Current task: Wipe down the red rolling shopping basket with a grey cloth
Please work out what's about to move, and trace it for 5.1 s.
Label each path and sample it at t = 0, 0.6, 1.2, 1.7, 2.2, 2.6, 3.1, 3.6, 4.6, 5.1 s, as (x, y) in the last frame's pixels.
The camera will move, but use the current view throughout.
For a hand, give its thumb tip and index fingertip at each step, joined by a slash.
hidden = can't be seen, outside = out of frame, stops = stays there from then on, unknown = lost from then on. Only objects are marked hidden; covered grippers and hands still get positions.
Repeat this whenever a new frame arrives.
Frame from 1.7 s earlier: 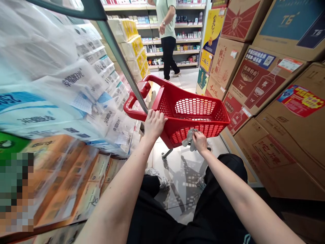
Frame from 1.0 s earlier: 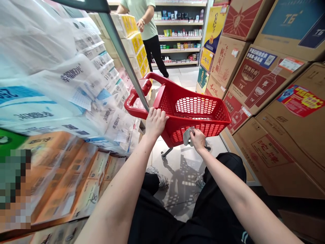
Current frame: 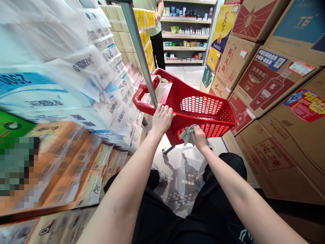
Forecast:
red rolling shopping basket: (186, 111) (186, 111) (186, 109) (185, 109) (185, 109) (185, 109) (186, 108) (187, 108) (188, 107) (189, 105)
grey cloth: (188, 135) (184, 135) (188, 131) (194, 135) (197, 138) (198, 134) (204, 132) (208, 132) (208, 133) (212, 131)
left hand: (174, 115)/(172, 113) (173, 115)/(172, 113) (174, 113)/(172, 112) (174, 113)/(172, 112) (174, 113)/(171, 112) (174, 113)/(171, 112) (174, 113)/(172, 112) (175, 113)/(173, 112) (177, 111)/(175, 111) (180, 111)/(178, 110)
right hand: (193, 132)/(190, 130) (188, 134)/(186, 133) (191, 133)/(189, 130) (196, 136)/(194, 136) (201, 138)/(199, 137) (200, 134)/(199, 135) (205, 133)/(203, 134) (209, 134)/(207, 134) (214, 131)/(212, 132) (215, 131)/(214, 132)

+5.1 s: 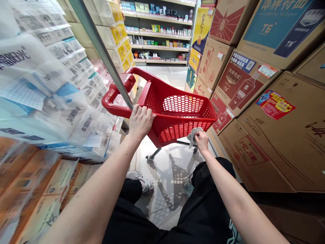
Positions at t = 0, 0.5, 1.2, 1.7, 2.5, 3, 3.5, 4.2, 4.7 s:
grey cloth: (194, 135) (199, 131) (198, 133) (186, 135) (180, 135) (177, 137) (174, 140) (167, 141) (169, 141)
right hand: (197, 135)/(196, 136) (202, 130)/(200, 130) (202, 133)/(200, 133) (191, 133)/(190, 132) (185, 131)/(183, 131) (179, 134)/(176, 134) (175, 139)/(172, 139) (170, 139)/(166, 137) (171, 137)/(169, 137)

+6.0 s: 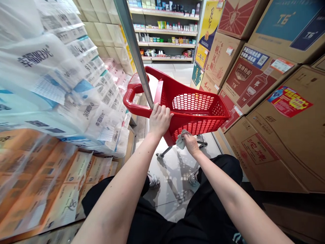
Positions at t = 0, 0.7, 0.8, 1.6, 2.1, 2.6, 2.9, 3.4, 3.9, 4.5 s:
grey cloth: (181, 140) (176, 138) (176, 138) (186, 136) (189, 134) (191, 125) (183, 118) (181, 120) (178, 121) (206, 123)
left hand: (173, 115)/(170, 115) (173, 114)/(171, 114) (172, 114)/(170, 114) (169, 113)/(166, 113) (169, 113)/(166, 113) (169, 113)/(166, 113) (169, 113)/(166, 113) (168, 113)/(165, 112) (169, 115)/(167, 115) (155, 113)/(151, 104)
right hand: (184, 138)/(182, 136) (177, 137)/(174, 135) (177, 137)/(174, 135) (189, 133)/(185, 131) (192, 131)/(189, 128) (196, 121)/(194, 116) (183, 117)/(181, 110) unknown

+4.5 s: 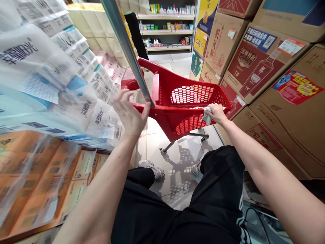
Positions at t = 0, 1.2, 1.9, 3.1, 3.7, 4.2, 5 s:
red rolling shopping basket: (178, 101) (178, 102) (178, 103) (182, 103) (182, 103) (182, 105) (179, 107)
grey cloth: (207, 115) (180, 122) (172, 132) (168, 134) (172, 121) (193, 118) (200, 118)
left hand: (153, 108)/(148, 98) (163, 108)/(154, 109) (163, 108)/(155, 110) (171, 107)/(160, 109) (172, 105)/(161, 110) (171, 106)/(163, 113) (167, 110)/(163, 115)
right hand: (205, 111)/(207, 110) (173, 129)/(175, 117) (177, 124)/(177, 120) (177, 125)/(178, 123) (179, 115)/(178, 107) (197, 105)/(194, 109) (203, 105)/(202, 111)

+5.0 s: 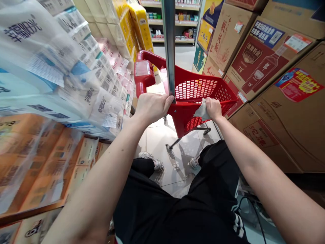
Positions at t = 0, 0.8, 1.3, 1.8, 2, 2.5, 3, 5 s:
red rolling shopping basket: (184, 96) (183, 95) (186, 96) (188, 95) (187, 96) (189, 95) (188, 95) (177, 91)
grey cloth: (202, 110) (175, 110) (192, 113) (184, 112) (180, 114) (182, 109) (193, 112) hidden
left hand: (173, 97)/(168, 103) (170, 94)/(165, 97) (176, 96)/(170, 105) (177, 95)/(171, 105) (178, 96)/(172, 106) (176, 97)/(170, 106) (166, 94)/(165, 106) (178, 95)/(176, 107)
right hand: (206, 98)/(204, 104) (175, 105)/(171, 99) (196, 104)/(192, 105) (176, 93)/(177, 100) (180, 93)/(178, 100) (179, 88)/(180, 100) (199, 102)/(194, 103) unknown

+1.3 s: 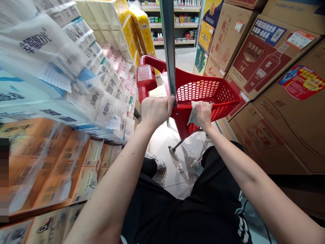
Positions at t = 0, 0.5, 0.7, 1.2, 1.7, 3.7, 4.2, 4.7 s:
red rolling shopping basket: (186, 98) (188, 96) (187, 98) (189, 96) (188, 96) (177, 93) (177, 93) (179, 90)
grey cloth: (193, 114) (185, 113) (181, 115) (183, 110) (194, 112) hidden (190, 112) (196, 86)
left hand: (176, 97)/(171, 107) (177, 97)/(171, 107) (178, 98)/(173, 107) (176, 98)/(170, 108) (166, 96)/(166, 108) (177, 97)/(176, 109) (171, 89)/(176, 98) (179, 86)/(180, 85)
right hand: (197, 105)/(193, 105) (177, 94)/(178, 101) (180, 94)/(178, 101) (179, 90)/(181, 101) (200, 103)/(195, 104) unknown

